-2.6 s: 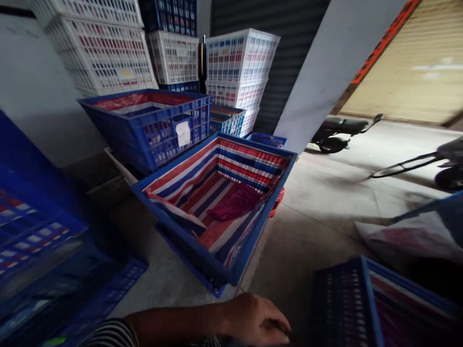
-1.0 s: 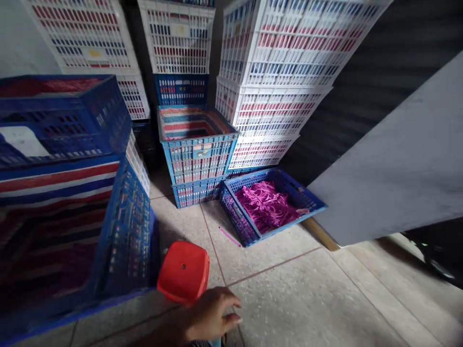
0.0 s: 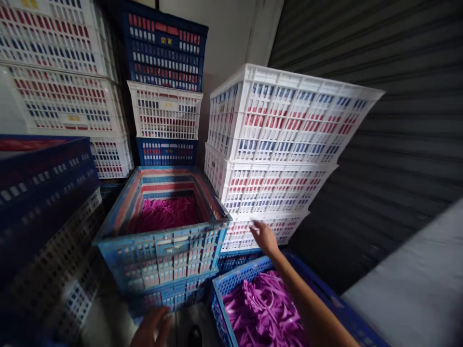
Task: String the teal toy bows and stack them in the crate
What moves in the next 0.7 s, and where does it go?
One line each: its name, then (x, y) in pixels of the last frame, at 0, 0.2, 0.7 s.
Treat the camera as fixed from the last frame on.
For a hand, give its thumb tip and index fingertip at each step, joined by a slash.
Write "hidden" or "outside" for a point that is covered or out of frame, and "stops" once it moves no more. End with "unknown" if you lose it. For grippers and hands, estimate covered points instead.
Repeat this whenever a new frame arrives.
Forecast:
right hand: (250, 226)/(251, 222) (235, 165)/(247, 157) (233, 151)/(250, 143)

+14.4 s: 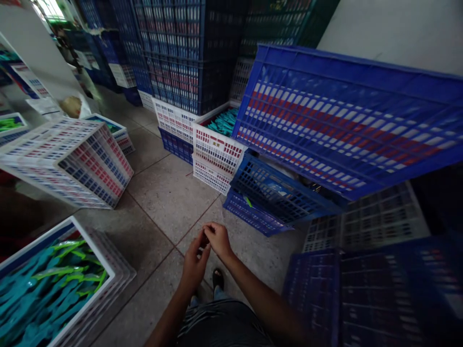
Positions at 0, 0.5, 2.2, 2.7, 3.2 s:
left hand: (210, 244)/(207, 231) (198, 242)/(196, 254) (242, 182)/(240, 187) (232, 214)/(233, 217) (254, 205)/(248, 211)
right hand: (204, 227)/(199, 230) (242, 244)/(239, 247) (304, 196)/(299, 195) (330, 197)/(322, 197) (329, 207)/(319, 206)

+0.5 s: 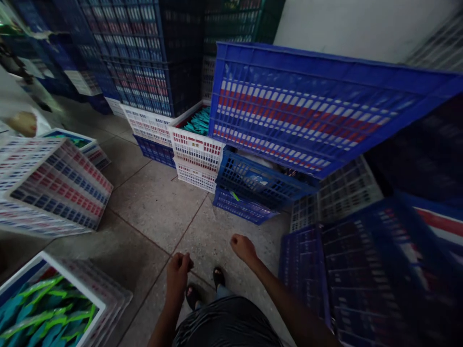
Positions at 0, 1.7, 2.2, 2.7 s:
left hand: (188, 251)/(188, 264) (225, 180)/(223, 185) (221, 212)/(222, 216) (239, 200)/(235, 207)
right hand: (233, 241)/(231, 245) (282, 183)/(278, 183) (304, 180)/(297, 181) (304, 189)/(296, 190)

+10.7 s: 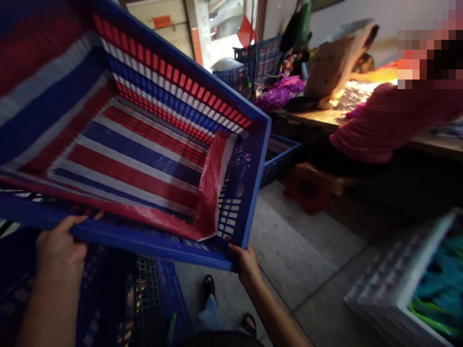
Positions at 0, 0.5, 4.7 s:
blue plastic crate with striped liner: (137, 154) (203, 182) (290, 334)
left hand: (88, 213)/(73, 206) (202, 228)/(181, 213) outside/(194, 344)
right hand: (229, 245)/(229, 238) (258, 338)/(255, 327) unknown

